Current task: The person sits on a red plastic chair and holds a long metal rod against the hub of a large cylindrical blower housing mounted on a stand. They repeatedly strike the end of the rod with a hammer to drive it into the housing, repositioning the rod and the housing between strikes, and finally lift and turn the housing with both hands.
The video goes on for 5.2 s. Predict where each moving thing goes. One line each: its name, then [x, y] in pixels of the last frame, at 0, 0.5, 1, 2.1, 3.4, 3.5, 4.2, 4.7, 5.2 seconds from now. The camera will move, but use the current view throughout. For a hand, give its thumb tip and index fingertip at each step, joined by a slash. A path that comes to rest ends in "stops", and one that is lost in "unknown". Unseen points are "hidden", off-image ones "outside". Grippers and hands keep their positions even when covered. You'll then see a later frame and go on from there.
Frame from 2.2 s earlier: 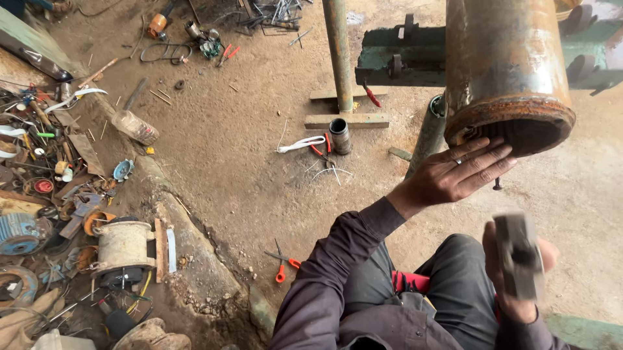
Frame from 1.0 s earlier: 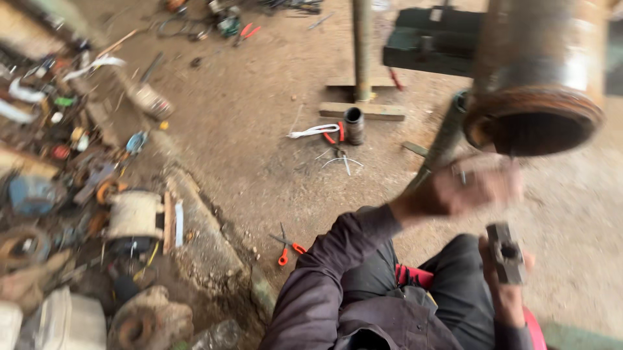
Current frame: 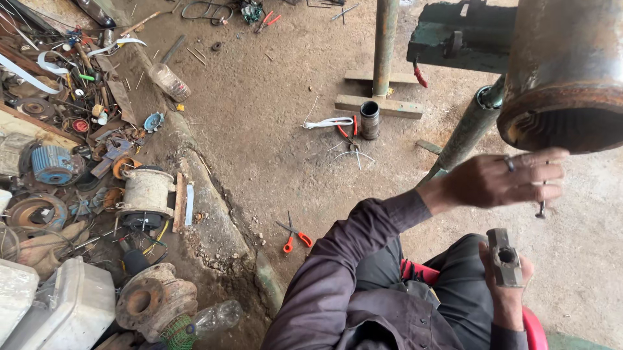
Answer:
steel sledge hammer: [505, 257] [532, 265] [499, 255] [512, 263] [486, 264] [484, 272] [479, 298] [478, 287] [457, 276]
long flat metal rod: [541, 185] [518, 215] [514, 242] [513, 188] [514, 169] [515, 186] [521, 162] [478, 218] [455, 232]
left hand: [541, 185]/[563, 190] [511, 253]/[518, 246] [510, 303]/[515, 293] [522, 206]/[518, 195] [515, 198]/[518, 193] [517, 216]/[532, 218] [500, 212]/[540, 205] [462, 302]/[467, 301] [414, 346]/outside
right hand: [476, 233]/[486, 230] [487, 233]/[497, 232] [476, 239]/[487, 239] [480, 238]/[491, 240] [460, 243]/[471, 260] [458, 250]/[469, 267] [459, 276]/[468, 290] [456, 265]/[463, 270] [444, 267]/[447, 261]

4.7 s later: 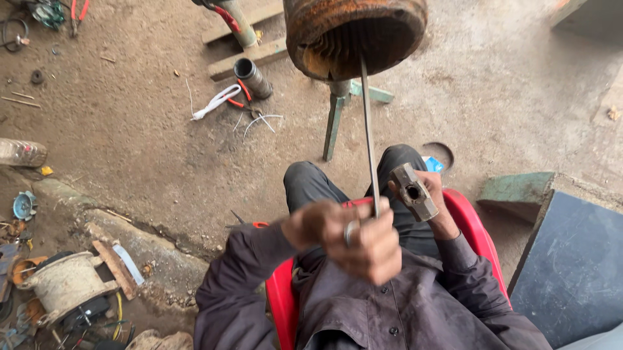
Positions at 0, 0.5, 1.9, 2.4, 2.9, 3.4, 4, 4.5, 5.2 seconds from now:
steel sledge hammer: [414, 192] [394, 194] [388, 191] [390, 189] [478, 280] [457, 307] [532, 314] [474, 279] [457, 253]
long flat metal rod: [371, 156] [358, 180] [349, 205] [354, 210] [371, 184] [444, 151] [461, 139] [435, 136] [429, 124]
left hand: [392, 244]/[394, 242] [371, 307]/[373, 317] [354, 332]/[337, 320] [371, 311]/[361, 282] [388, 222]/[378, 226] [467, 177]/[460, 176] [490, 163]/[480, 157] [461, 161]/[457, 150] [447, 137]/[451, 129]
right hand: [389, 184]/[396, 185] [380, 192]/[380, 186] [377, 193]/[380, 186] [378, 191]/[381, 185] [435, 259]/[439, 259] [427, 263]/[431, 260] [488, 257]/[484, 266] [440, 238]/[437, 237] [428, 213]/[430, 224]

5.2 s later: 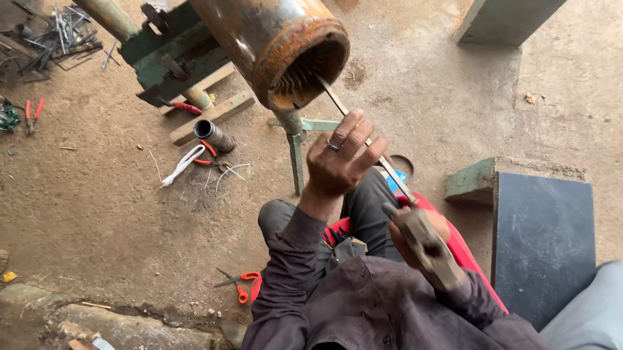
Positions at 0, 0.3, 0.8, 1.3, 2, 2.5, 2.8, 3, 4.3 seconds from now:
steel sledge hammer: [430, 249] [430, 227] [438, 251] [424, 252] [407, 221] [449, 238] [416, 245] [399, 198] [388, 173]
long flat metal rod: [366, 140] [361, 137] [355, 142] [356, 134] [354, 127] [349, 134] [346, 129] [343, 123] [329, 120]
left hand: [384, 147]/[385, 140] [375, 140]/[379, 134] [370, 145]/[367, 131] [362, 127]/[366, 119] [389, 175]/[389, 146] [360, 149]/[369, 140] [359, 145]/[367, 134] [357, 137]/[361, 127] [339, 130]/[337, 125]
right hand: [395, 218]/[400, 229] [408, 220]/[408, 225] [393, 224]/[395, 226] [386, 232]/[386, 228] [380, 214]/[379, 214] [395, 211]/[396, 216] [368, 208]/[372, 210] [371, 195]/[376, 193] [364, 169]/[371, 173]

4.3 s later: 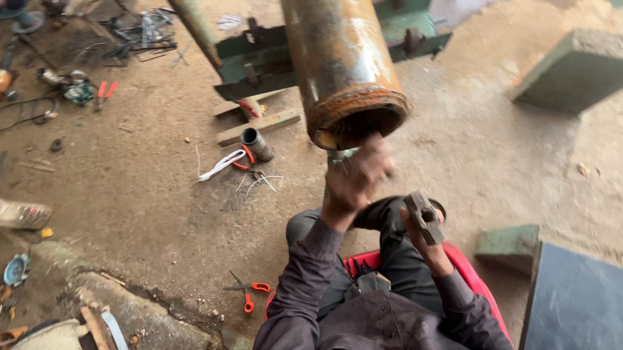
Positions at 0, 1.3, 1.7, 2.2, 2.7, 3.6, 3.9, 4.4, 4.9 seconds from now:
steel sledge hammer: [424, 217] [473, 218] [471, 232] [466, 230] [454, 251] outside outside [463, 344] [442, 310]
long flat metal rod: [382, 156] [383, 173] [383, 211] [380, 241] [390, 227] [391, 218] [404, 213] [404, 204] [400, 192]
left hand: [389, 167]/[389, 162] [385, 186]/[389, 193] [410, 278]/[414, 268] [417, 310]/[410, 301] [440, 289]/[409, 263] [449, 283]/[409, 265] [460, 266]/[426, 252] [461, 250]/[429, 231] [449, 225]/[422, 213]
right hand: [401, 208]/[407, 213] [439, 207]/[444, 223] [437, 214]/[441, 232] [434, 210]/[438, 224] [402, 238]/[407, 239] [387, 325]/[401, 328] [403, 340]/[408, 333] [425, 285]/[433, 323] [427, 295]/[415, 288]

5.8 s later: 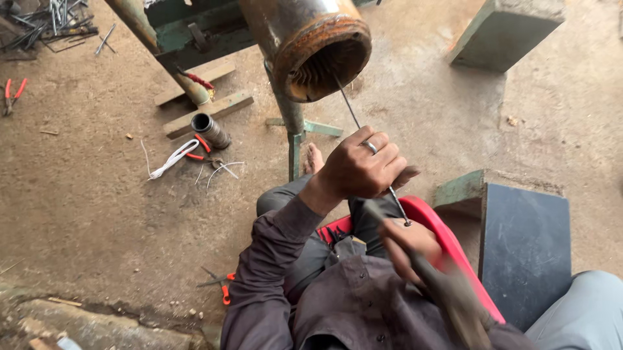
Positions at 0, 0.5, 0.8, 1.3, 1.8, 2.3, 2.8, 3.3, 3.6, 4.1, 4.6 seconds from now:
steel sledge hammer: [463, 311] [463, 309] [387, 215] [417, 210] [366, 192] [377, 193] [515, 306] [419, 261] [507, 307] [538, 313] [505, 276]
long flat metal rod: [371, 150] [367, 141] [369, 138] [369, 157] [326, 162] [326, 167] [339, 168] [355, 155] [369, 147] [397, 109] [389, 115]
left hand: [415, 165]/[387, 162] [407, 153]/[383, 151] [402, 158]/[391, 143] [298, 219]/[332, 193] [335, 268]/[357, 236] [365, 253]/[364, 235] [375, 187]/[354, 179] [398, 174]/[369, 174] [417, 162]/[384, 165] [449, 115]/[412, 124] [435, 115]/[403, 122]
right hand: [386, 237]/[388, 234] [389, 237]/[391, 238] [360, 223]/[369, 228] [355, 239]/[354, 217] [332, 241]/[330, 236] [345, 225]/[352, 219] [420, 267]/[423, 262] [381, 236]/[386, 233] [415, 246]/[413, 256] [453, 235]/[444, 242] [415, 209]/[411, 216]

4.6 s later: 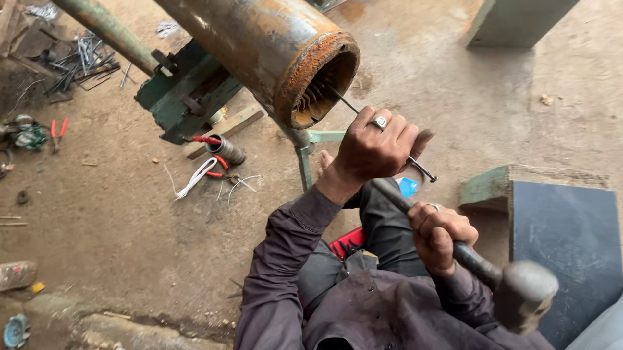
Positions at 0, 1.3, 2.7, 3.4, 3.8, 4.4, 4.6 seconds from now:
steel sledge hammer: [526, 296] [459, 227] [412, 187] [474, 259] [416, 201] [424, 233] [410, 215]
long flat metal rod: [381, 133] [364, 137] [352, 125] [349, 121] hidden hidden hidden
left hand: [429, 130]/[397, 138] [397, 126]/[369, 131] [380, 120]/[370, 135] [354, 158]/[356, 156] [304, 179]/[297, 177] [345, 130]/[319, 102] [342, 132]/[316, 105]
right hand: [423, 224]/[420, 230] [393, 198]/[391, 200] [375, 184]/[376, 187] [392, 203]/[388, 191] [364, 180]/[361, 171] [379, 201]/[388, 206] [379, 201]/[387, 205]

